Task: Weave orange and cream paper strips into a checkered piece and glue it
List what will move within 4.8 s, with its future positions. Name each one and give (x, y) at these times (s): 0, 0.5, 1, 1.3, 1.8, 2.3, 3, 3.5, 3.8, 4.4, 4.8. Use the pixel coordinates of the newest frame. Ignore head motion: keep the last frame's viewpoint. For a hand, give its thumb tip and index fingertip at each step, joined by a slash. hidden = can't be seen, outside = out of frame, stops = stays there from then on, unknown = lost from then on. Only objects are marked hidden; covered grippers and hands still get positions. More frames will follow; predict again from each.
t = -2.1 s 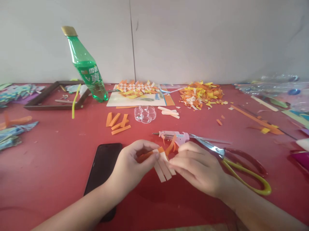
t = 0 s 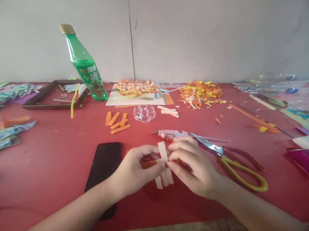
orange and cream woven paper strips: (162, 164) (162, 148) (165, 151) (165, 151) (164, 152) (162, 148) (161, 148) (160, 145) (163, 147) (169, 155) (171, 153)
left hand: (168, 163)/(168, 160) (158, 149)/(149, 150) (165, 156)/(162, 158) (165, 155)/(163, 161) (165, 155)/(163, 162) (164, 151)/(163, 160) (163, 151)/(163, 159) (161, 150)/(160, 153) (163, 156)/(154, 151) (169, 164)/(162, 156) (171, 170)/(164, 151)
right hand: (173, 162)/(172, 162) (175, 158)/(181, 134) (178, 148)/(183, 136) (178, 148)/(185, 141) (178, 147)/(181, 145) (176, 159)/(173, 163) (176, 159)/(175, 161) (178, 164)/(166, 161) (187, 164)/(183, 154) (177, 158)/(171, 142) (172, 160)/(166, 159)

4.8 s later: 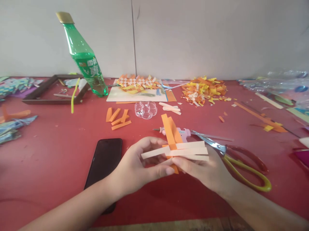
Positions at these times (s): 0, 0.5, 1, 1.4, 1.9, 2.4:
orange and cream woven paper strips: (173, 150) (174, 150) (173, 151) (173, 153) (174, 152) (149, 129)
left hand: (173, 168)/(165, 149) (169, 157)/(162, 146) (169, 161)/(164, 147) (170, 162)/(164, 150) (175, 174)/(171, 155) (152, 137)/(147, 140)
right hand: (174, 158)/(167, 156) (174, 162)/(167, 157) (172, 161)/(166, 159) (171, 163)/(164, 160) (173, 161)/(166, 163) (196, 138)/(184, 128)

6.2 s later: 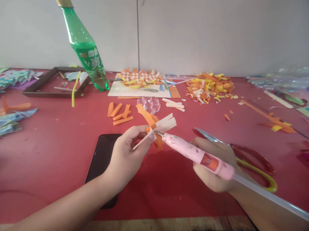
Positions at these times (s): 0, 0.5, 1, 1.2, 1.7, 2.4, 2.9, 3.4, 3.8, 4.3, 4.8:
orange and cream woven paper strips: (154, 127) (153, 125) (145, 121) (144, 119) (153, 126) (177, 171) (174, 164) (173, 163) (172, 164) (174, 172) (175, 181)
pink hot glue gun: (195, 153) (194, 152) (206, 136) (203, 120) (191, 125) (186, 126) stops
left hand: (153, 134)/(154, 134) (151, 132)/(152, 133) (141, 126)/(143, 128) (140, 125)/(140, 125) (148, 131)/(149, 132) (175, 171)/(178, 178) (174, 159)/(175, 164) (173, 159)/(173, 165) (174, 157)/(174, 162) (174, 164)/(174, 173) (171, 174)/(169, 180)
right hand: (189, 155)/(208, 164) (195, 157)/(208, 163) (201, 149)/(197, 147) (197, 140)/(196, 139) (190, 132)/(197, 144) (186, 153)/(184, 153) (185, 167)/(177, 165) (185, 168)/(177, 167) (198, 192)/(177, 166) (185, 159)/(178, 156) (182, 169)/(184, 172)

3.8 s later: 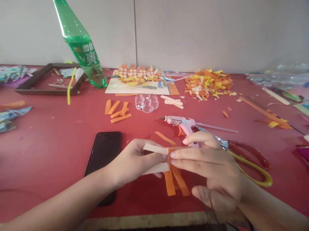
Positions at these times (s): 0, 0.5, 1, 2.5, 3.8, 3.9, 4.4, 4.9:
orange and cream woven paper strips: (170, 160) (172, 169) (172, 178) (170, 143) (168, 151) (168, 151) (173, 141) (158, 130)
left hand: (172, 154)/(172, 159) (172, 161)/(172, 170) (169, 171)/(167, 177) (170, 153)/(161, 147) (171, 157)/(164, 159) (170, 157)/(163, 160) (168, 154)/(167, 145) (153, 132)/(151, 133)
right hand: (196, 188)/(175, 163) (183, 155)/(176, 153) (179, 166)/(181, 168) (177, 150)/(176, 133) (173, 155)/(179, 144) (173, 156)/(181, 148) (177, 144)/(179, 133) (188, 136)/(198, 142)

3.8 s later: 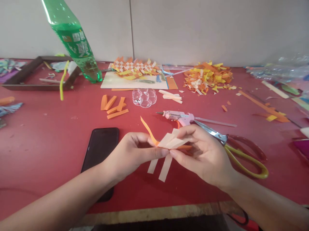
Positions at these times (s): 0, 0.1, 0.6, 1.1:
orange and cream woven paper strips: (166, 146) (166, 146) (171, 136) (156, 125)
left hand: (169, 152)/(162, 154) (168, 152)/(161, 155) (166, 149)/(165, 140) (151, 127)/(148, 128)
right hand: (172, 150)/(178, 139) (171, 151)/(179, 142) (175, 139)/(177, 128) (186, 131)/(197, 136)

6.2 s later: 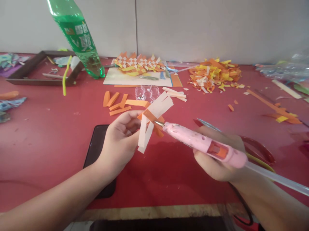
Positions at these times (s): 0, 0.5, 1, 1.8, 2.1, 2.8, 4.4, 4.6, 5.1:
orange and cream woven paper strips: (151, 117) (151, 118) (146, 114) (164, 133) (170, 138) (167, 137) (175, 140) (177, 142) (178, 145)
pink hot glue gun: hidden (200, 142) (204, 132) (174, 111) stops
left hand: (153, 128)/(147, 117) (153, 127)/(149, 120) (145, 120)/(139, 114) (168, 147)/(157, 127) (173, 155)/(165, 136) (174, 150)/(164, 135) (171, 144)/(173, 146) (172, 146)/(175, 147) (174, 145)/(175, 148)

